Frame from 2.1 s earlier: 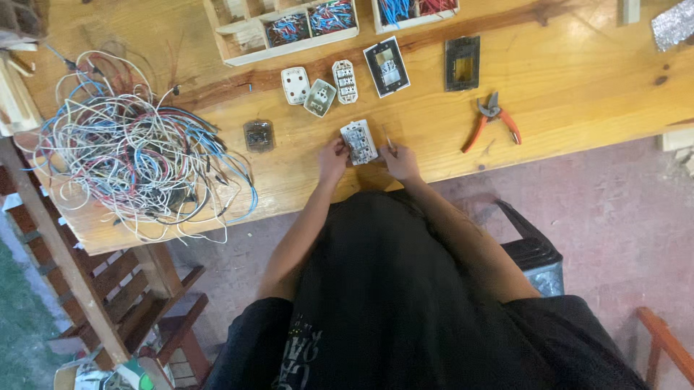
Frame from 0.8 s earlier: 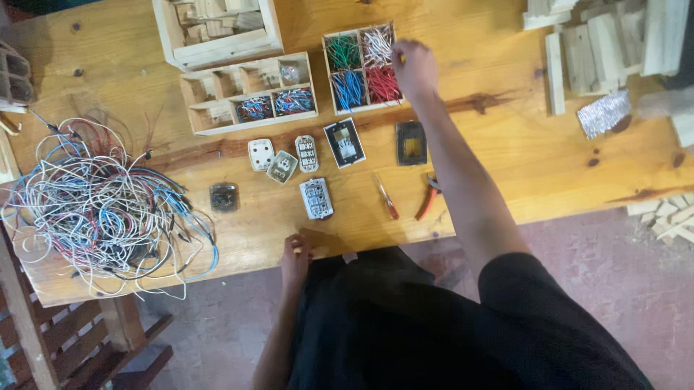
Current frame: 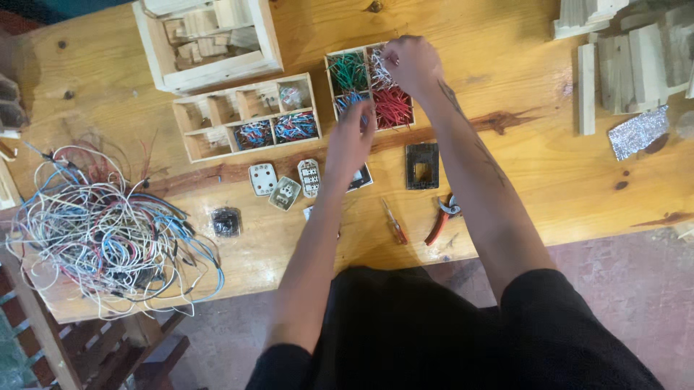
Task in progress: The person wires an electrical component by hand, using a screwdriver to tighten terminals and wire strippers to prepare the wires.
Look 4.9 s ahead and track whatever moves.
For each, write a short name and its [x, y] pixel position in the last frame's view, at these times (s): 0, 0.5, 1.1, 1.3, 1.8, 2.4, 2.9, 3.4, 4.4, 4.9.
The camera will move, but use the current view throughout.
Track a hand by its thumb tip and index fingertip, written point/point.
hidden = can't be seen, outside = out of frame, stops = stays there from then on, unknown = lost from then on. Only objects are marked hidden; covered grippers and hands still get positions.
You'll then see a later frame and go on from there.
short white wire piece: hidden hidden [396, 43] [406, 87] [366, 281] [286, 380] [266, 385] outside outside [276, 387]
left hand: [373, 121]/[372, 106] [363, 76]/[379, 53] [353, 73]/[370, 52] [378, 93]/[396, 94] [360, 290]/[367, 284] [292, 369]/[295, 365] [268, 369]/[278, 363] outside [273, 376]/outside [272, 367]/[281, 369]
right hand: [387, 59]/[384, 61] [387, 59]/[395, 62] [401, 50]/[400, 40] [413, 89]/[416, 75] [382, 278]/[386, 268] [293, 388]/outside outside [287, 389]/outside outside outside

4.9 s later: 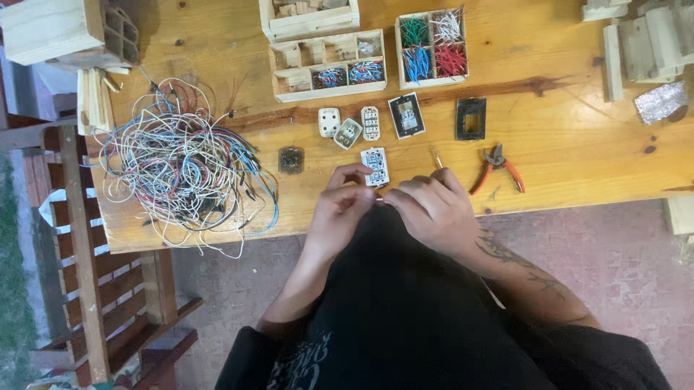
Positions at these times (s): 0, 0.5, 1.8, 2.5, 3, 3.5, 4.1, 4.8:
short white wire piece: [380, 199] [387, 211] [386, 202] [380, 199] [381, 206] [363, 191] [331, 200] [327, 197]
left hand: [373, 193]/[376, 203] [379, 202]/[386, 206] [370, 190]/[388, 186] [372, 185]/[366, 188] [381, 201]/[382, 201] [363, 186]/[369, 183] [327, 197]/[335, 193] [323, 186]/[332, 202]
right hand: [389, 192]/[385, 192] [390, 192]/[386, 194] [400, 187]/[397, 192] [396, 200]/[391, 198] [389, 197]/[392, 194] [400, 171]/[402, 171] [340, 76]/[349, 84] [335, 194]/[320, 174]

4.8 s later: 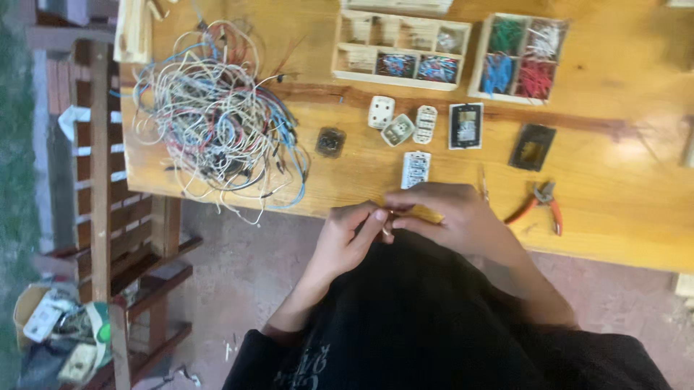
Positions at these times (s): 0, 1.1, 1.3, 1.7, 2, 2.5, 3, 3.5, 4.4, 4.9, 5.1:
short white wire piece: [387, 225] [444, 236] [448, 236] [434, 225] [437, 233] [439, 231] [444, 231] [439, 223] [434, 197] [447, 223] [451, 223]
left hand: [386, 212]/[390, 230] [435, 236]/[440, 232] [441, 230]/[450, 226] [437, 230]/[440, 233] [446, 243]/[448, 238] [433, 231]/[442, 242] [435, 229]/[439, 229] [433, 221]/[433, 222] [431, 199]/[439, 197] [442, 217]/[448, 208] [450, 223]/[454, 216]
right hand: [398, 225]/[387, 201] [457, 238]/[451, 236] [459, 235]/[452, 234] [447, 242]/[445, 242] [448, 238]/[446, 242] [452, 240]/[445, 243] [455, 231]/[449, 234] [444, 237]/[446, 210] [449, 220]/[458, 205] [447, 226]/[450, 206] [449, 234]/[456, 217]

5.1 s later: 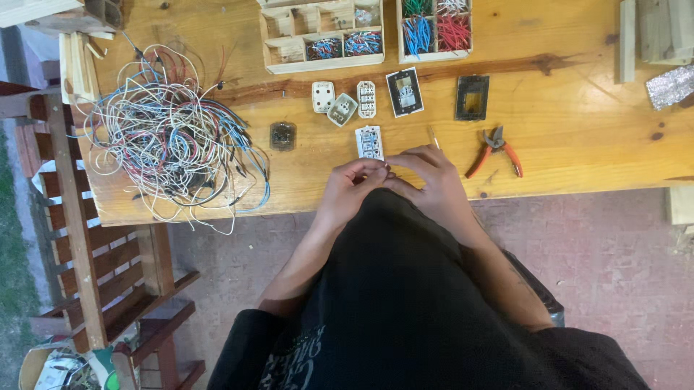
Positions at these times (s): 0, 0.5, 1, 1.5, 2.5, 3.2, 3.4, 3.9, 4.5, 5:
white triple socket module with blue wires: [370, 144] [370, 144] [370, 144] [370, 142] [370, 150] [356, 169] stops
short white wire piece: [387, 169] [390, 174] [385, 176] [396, 145] [405, 147] [390, 179] stops
left hand: [388, 171]/[390, 163] [387, 176]/[389, 178] [385, 167]/[385, 167] [365, 157]/[358, 143] [381, 168]/[358, 132] [376, 210]/[339, 134] [374, 207]/[335, 134] [374, 202]/[337, 129] stops
right hand: [386, 179]/[386, 160] [386, 189]/[389, 169] [388, 175]/[390, 154] [393, 148]/[398, 134] [402, 153]/[403, 139] [386, 188]/[389, 166] [381, 189]/[385, 168] [388, 183]/[391, 165] [388, 184]/[390, 167] [384, 192]/[387, 165]

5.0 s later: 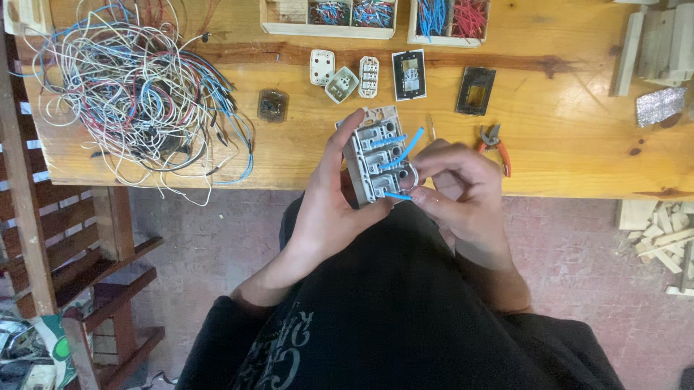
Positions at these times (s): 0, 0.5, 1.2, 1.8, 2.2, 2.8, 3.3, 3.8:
white triple socket module with blue wires: [377, 156] [379, 166] [381, 173] [391, 176] [402, 167] [405, 181] [401, 163] [399, 162]
red-handled screwdriver: [433, 130] [433, 130] [433, 130] [433, 130] [433, 130] [443, 121] [500, 215] [478, 214]
short white wire piece: [415, 174] [421, 191] [421, 199] hidden hidden hidden hidden hidden
left hand: [392, 199]/[363, 115] [395, 209]/[368, 122] [395, 214]/[370, 131] [403, 216]/[379, 134] [402, 204]/[386, 118] [394, 228]/[386, 127] [398, 209]/[385, 118] [395, 210]/[383, 115]
right hand: [410, 193]/[416, 164] [416, 203]/[420, 182] [416, 209]/[419, 190] [422, 203]/[421, 180] [474, 113]/[466, 109] [436, 129]/[441, 128] [481, 216]/[496, 204] [464, 222]/[479, 207]

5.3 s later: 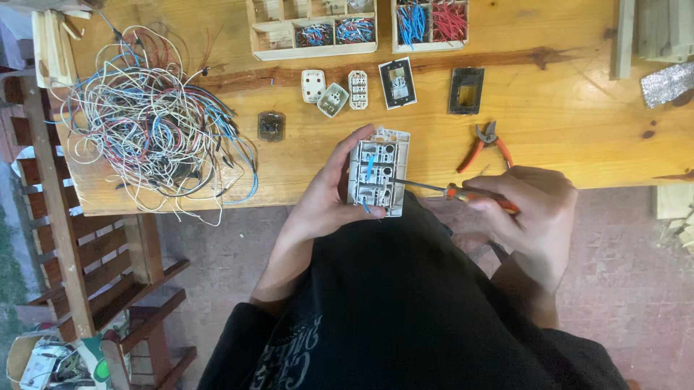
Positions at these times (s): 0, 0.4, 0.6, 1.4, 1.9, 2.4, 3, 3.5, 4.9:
white triple socket module with blue wires: [378, 173] [363, 148] [364, 143] [374, 135] [372, 137] [368, 140] [370, 142] [372, 139] [368, 143]
red-handled screwdriver: [452, 192] [454, 132] [443, 140] [431, 141] stops
left hand: [384, 216]/[371, 130] [373, 179]/[352, 119] [374, 175]/[352, 116] [386, 162]/[367, 119] [382, 160]/[367, 120] [381, 160]/[365, 125] [380, 162]/[364, 128] [382, 159]/[367, 124] [378, 162]/[363, 130]
right hand: [468, 203]/[471, 186] [455, 143]/[462, 145] [438, 149]/[445, 153] outside outside outside outside outside outside

